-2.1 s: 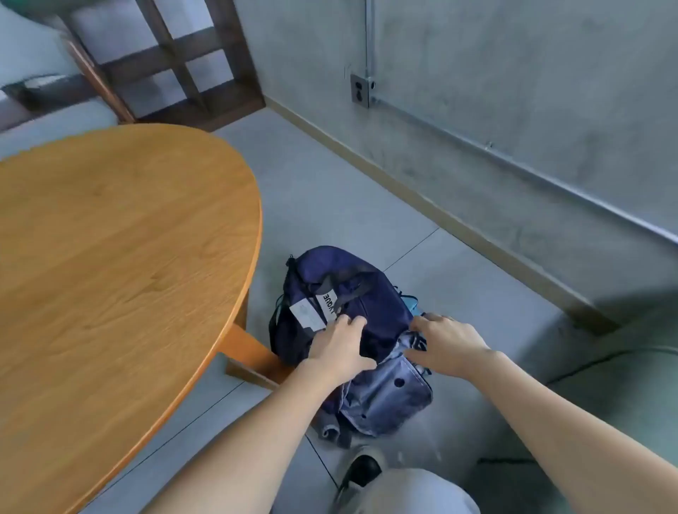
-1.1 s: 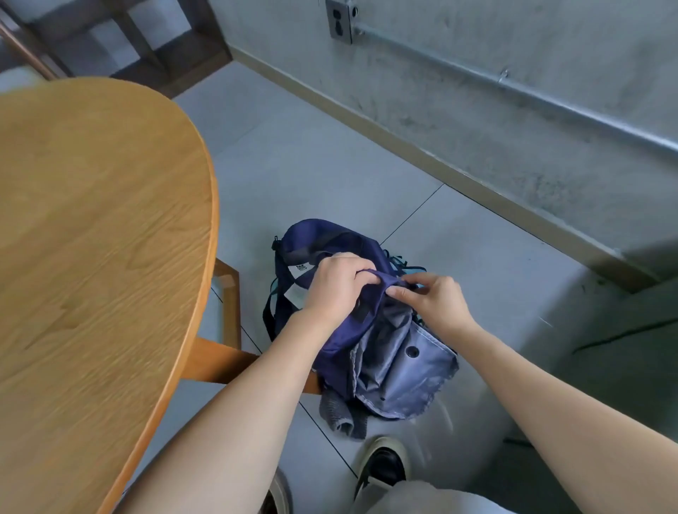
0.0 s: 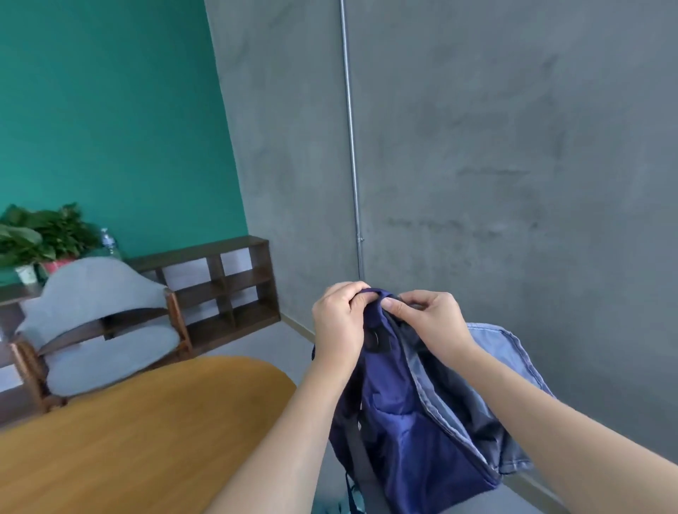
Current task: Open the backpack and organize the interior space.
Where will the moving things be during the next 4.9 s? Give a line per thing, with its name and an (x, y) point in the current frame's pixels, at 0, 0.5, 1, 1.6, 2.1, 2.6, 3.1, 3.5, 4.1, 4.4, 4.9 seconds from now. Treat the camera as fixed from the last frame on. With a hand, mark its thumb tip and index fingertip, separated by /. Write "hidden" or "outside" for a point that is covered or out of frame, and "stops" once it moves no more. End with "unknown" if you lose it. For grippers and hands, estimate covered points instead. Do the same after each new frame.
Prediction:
navy blue duffel backpack: (408, 413) (274, 285) outside outside outside outside outside outside outside outside outside
left hand: (367, 294)/(372, 297) (117, 19)/(127, 17) unknown
right hand: (384, 302)/(388, 309) (137, 2)/(176, 39) unknown

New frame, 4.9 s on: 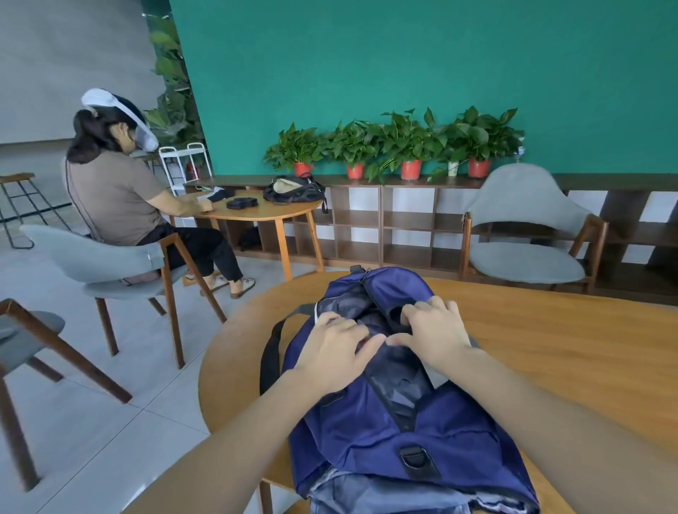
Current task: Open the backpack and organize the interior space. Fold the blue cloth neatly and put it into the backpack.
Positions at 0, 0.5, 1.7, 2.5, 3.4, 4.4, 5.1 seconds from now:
navy blue duffel backpack: (387, 392) (386, 386) (339, 336) (341, 377) (340, 373) (337, 350) (337, 350)
left hand: (377, 332)/(351, 350) (359, 319)/(325, 343) (271, 266)/(261, 243) (329, 330)/(324, 305) (365, 316)/(355, 285) outside outside
right hand: (384, 336)/(405, 323) (461, 305)/(479, 320) (409, 254)/(432, 270) (339, 347)/(355, 323) (409, 348)/(422, 319) outside outside

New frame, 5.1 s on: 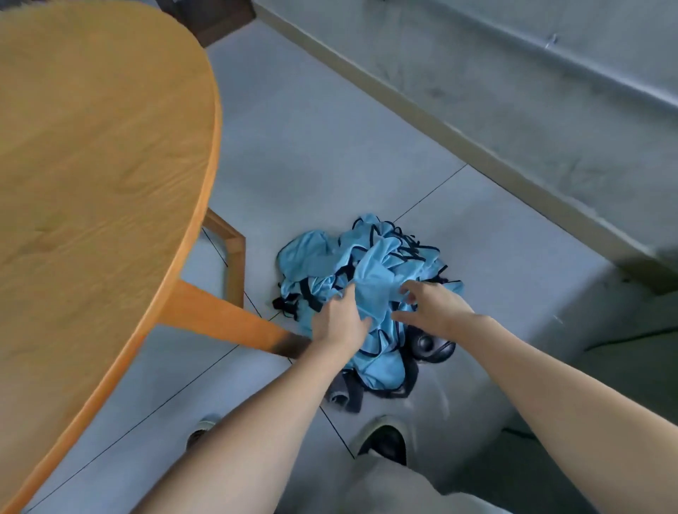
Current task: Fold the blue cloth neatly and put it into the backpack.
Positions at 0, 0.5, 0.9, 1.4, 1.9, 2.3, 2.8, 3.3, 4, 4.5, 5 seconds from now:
light blue cloth with black trim: (377, 291) (371, 297) (370, 298) (341, 255) hidden hidden outside outside outside outside outside
left hand: (371, 314)/(353, 283) (354, 303)/(351, 300) (331, 271)/(333, 267) unknown
right hand: (390, 315)/(400, 293) (384, 281)/(392, 294) (391, 237)/(400, 259) unknown

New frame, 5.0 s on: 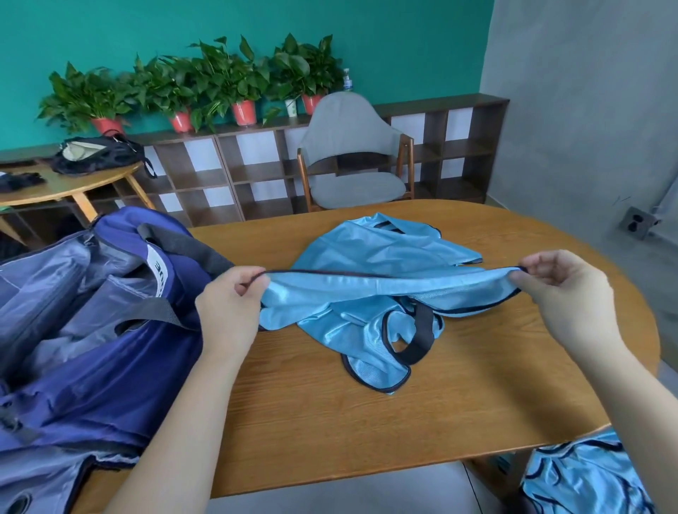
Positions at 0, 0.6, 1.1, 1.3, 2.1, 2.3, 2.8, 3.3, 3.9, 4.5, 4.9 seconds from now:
light blue cloth with black trim: (376, 288) (374, 289) (376, 283) (375, 281) (391, 284) (399, 284) (391, 287) (390, 290) (390, 289) (407, 290) (403, 300)
left hand: (263, 276)/(267, 269) (291, 289)/(298, 278) (365, 376)/(360, 341) (359, 328)/(352, 322) (360, 303)/(363, 298) (354, 286)/(355, 285) (452, 387)/(429, 326) (423, 351)/(408, 350) (398, 339)/(391, 336) (277, 286)/(290, 272) (292, 359)/(283, 350)
right hand: (512, 271)/(523, 265) (430, 307)/(426, 292) (381, 349)/(384, 353) (418, 311)/(417, 315) (488, 268)/(477, 265) (502, 265)/(490, 262) (496, 285)/(486, 278) (490, 305)/(474, 280) (442, 315)/(440, 314) (514, 277)/(515, 273) (500, 333)/(501, 326)

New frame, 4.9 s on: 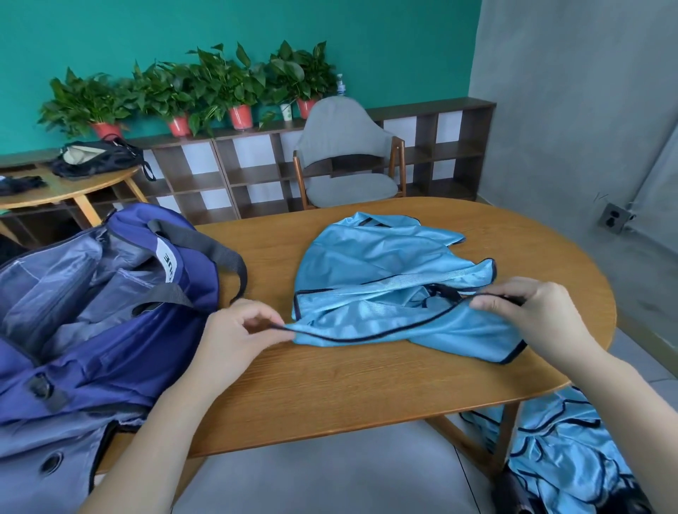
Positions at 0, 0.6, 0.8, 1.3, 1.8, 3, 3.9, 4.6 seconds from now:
light blue cloth with black trim: (392, 286) (391, 304) (386, 297) (386, 297) (385, 292) (389, 293) (384, 291) (390, 291)
left hand: (292, 335)/(284, 325) (293, 350)/(314, 348) (351, 341)/(369, 338) (369, 295)/(372, 288) (338, 283)/(344, 269) (355, 317)/(359, 266) (301, 320)/(319, 329) (344, 368)/(339, 353)
right hand: (474, 307)/(475, 301) (479, 336)/(493, 365) (433, 359)/(442, 353) (442, 292)/(445, 295) (405, 288)/(401, 283) (394, 291)/(393, 273) (450, 304)/(457, 300) (475, 339)/(470, 342)

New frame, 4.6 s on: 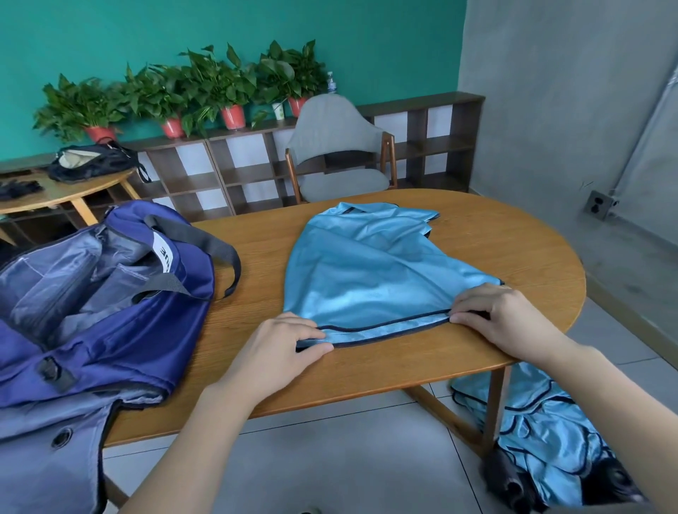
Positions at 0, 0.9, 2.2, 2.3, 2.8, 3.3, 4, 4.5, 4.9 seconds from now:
light blue cloth with black trim: (376, 276) (377, 269) (382, 259) (381, 256) (364, 204) outside outside outside outside
left hand: (332, 345)/(328, 333) (348, 334)/(344, 330) (327, 302)/(333, 294) (318, 288)/(324, 281) (168, 11)/(181, 13) unknown
right hand: (452, 314)/(449, 318) (401, 332)/(403, 322) (367, 305)/(369, 306) (377, 295)/(379, 298) (497, 90)/(522, 101) unknown

